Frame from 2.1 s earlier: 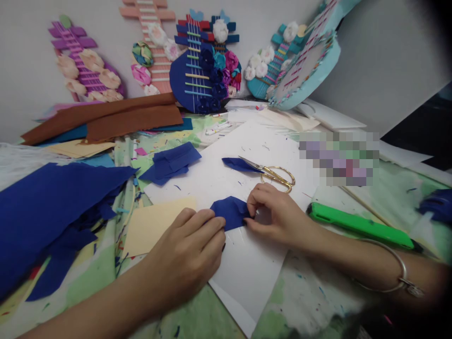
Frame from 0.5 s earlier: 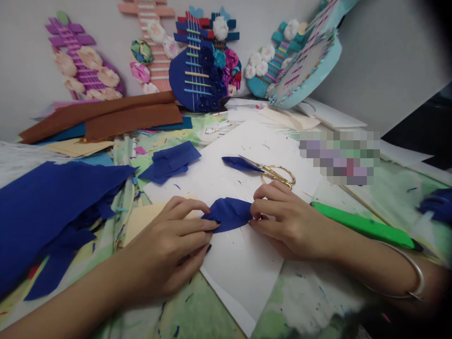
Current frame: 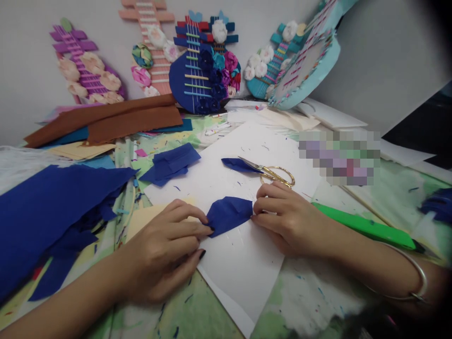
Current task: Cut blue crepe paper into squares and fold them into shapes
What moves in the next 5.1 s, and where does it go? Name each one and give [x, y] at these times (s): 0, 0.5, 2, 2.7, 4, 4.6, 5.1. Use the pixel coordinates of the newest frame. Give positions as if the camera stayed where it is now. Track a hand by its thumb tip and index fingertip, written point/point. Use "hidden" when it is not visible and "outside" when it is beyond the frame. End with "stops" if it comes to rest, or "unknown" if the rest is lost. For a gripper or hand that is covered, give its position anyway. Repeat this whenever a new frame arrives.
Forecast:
folded blue crepe paper piece: [228, 216] [227, 227] [234, 228] [233, 215] [228, 217] stops
left hand: [199, 246]/[216, 252] [199, 235]/[225, 228] [213, 232]/[220, 217] [211, 222]/[217, 214] [209, 227]/[214, 232] stops
right hand: [260, 217]/[265, 231] [258, 205]/[243, 204] [260, 224]/[252, 215] [253, 211]/[245, 205] [251, 218]/[248, 220] stops

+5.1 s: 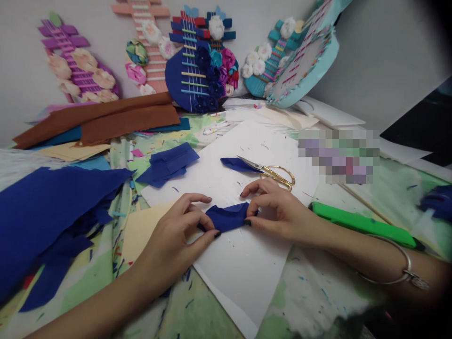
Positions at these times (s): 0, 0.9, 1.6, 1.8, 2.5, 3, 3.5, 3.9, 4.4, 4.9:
folded blue crepe paper piece: [227, 218] [229, 218] [226, 217] [226, 216] [228, 217] [228, 219] [229, 218] [230, 219] [222, 213] [219, 205]
left hand: [211, 225]/[211, 233] [212, 226]/[214, 230] [217, 244]/[225, 238] [218, 247]/[230, 236] [218, 246]/[232, 236] [212, 244]/[223, 247] [207, 253]/[218, 254] [208, 249]/[214, 254] [224, 221]/[225, 203] [224, 213]/[222, 189]
right hand: [249, 220]/[250, 223] [249, 220]/[252, 220] [247, 224]/[237, 228] [244, 230]/[232, 233] [248, 230]/[239, 231] [257, 223]/[259, 238] [266, 222]/[273, 238] [267, 209]/[260, 219] [239, 221]/[237, 216] [221, 219]/[222, 207]

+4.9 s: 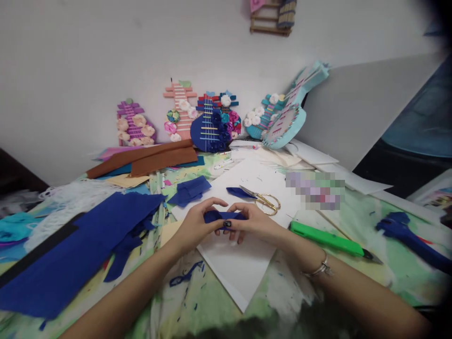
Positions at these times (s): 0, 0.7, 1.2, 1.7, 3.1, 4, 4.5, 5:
folded blue crepe paper piece: [225, 218] [224, 226] [225, 226] [225, 228] [223, 225] [229, 226] [233, 226] [222, 229]
left hand: [227, 223]/[227, 208] [223, 225]/[221, 211] [225, 226]/[224, 217] [221, 230]/[224, 223] [216, 231]/[218, 234] [221, 232]/[231, 234] [220, 233]/[235, 234] [224, 232]/[223, 222]
right hand: [226, 224]/[227, 220] [231, 229]/[231, 222] [234, 225]/[232, 220] [239, 229]/[234, 223] [235, 230]/[231, 212] [236, 223]/[240, 221] [236, 225]/[239, 217] [239, 223]/[238, 222]

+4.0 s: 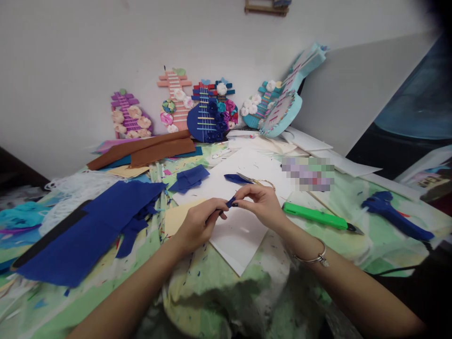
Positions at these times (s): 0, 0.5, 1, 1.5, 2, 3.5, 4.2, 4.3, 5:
left hand: [219, 211]/[228, 212] [219, 211]/[232, 211] [222, 211]/[220, 202] [221, 208]/[216, 203] [219, 205]/[211, 204] [221, 210]/[210, 192] [224, 209]/[220, 206] [222, 208]/[219, 204] [222, 207]/[212, 202]

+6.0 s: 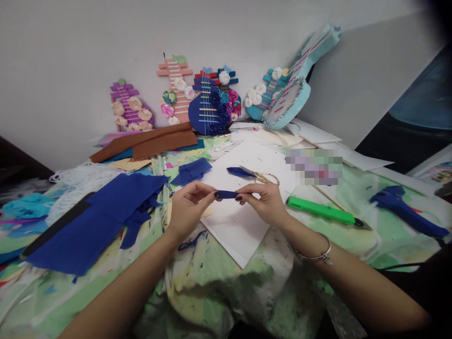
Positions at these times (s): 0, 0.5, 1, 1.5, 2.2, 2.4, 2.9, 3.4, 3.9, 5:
folded blue crepe paper piece: [226, 195] [225, 194] [223, 194] [205, 190] [213, 199] [212, 198] [214, 193] [217, 194] [217, 191] [224, 196]
folded blue crepe paper piece: [238, 172] [238, 172] [238, 171] [224, 185] [230, 195] [226, 194] [221, 190] [225, 190] [223, 188] [228, 194]
left hand: [220, 193]/[215, 194] [214, 192]/[213, 188] [221, 196]/[223, 195] [213, 186]/[215, 187] [221, 197]/[222, 197] [221, 196]/[221, 196] [224, 196]/[220, 190] [221, 193]/[219, 191] [220, 194]/[220, 184] [218, 200]/[221, 195]
right hand: [238, 194]/[235, 197] [241, 194]/[233, 198] [246, 175]/[242, 173] [235, 186]/[233, 188] [237, 187]/[228, 184] [232, 189]/[227, 187] [233, 189]/[233, 188] [233, 187]/[230, 186] [233, 189]/[226, 183] [238, 195]/[230, 194]

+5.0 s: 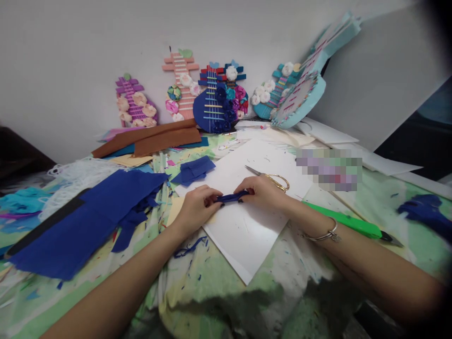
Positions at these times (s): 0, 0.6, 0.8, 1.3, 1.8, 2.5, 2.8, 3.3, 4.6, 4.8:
left hand: [220, 202]/[224, 197] [217, 201]/[216, 197] [217, 201]/[216, 202] [215, 200]/[217, 200] [216, 200]/[218, 202] [216, 201]/[219, 203] [217, 202]/[219, 202] [217, 201]/[221, 198] [222, 200]/[228, 197] [221, 199]/[226, 200]

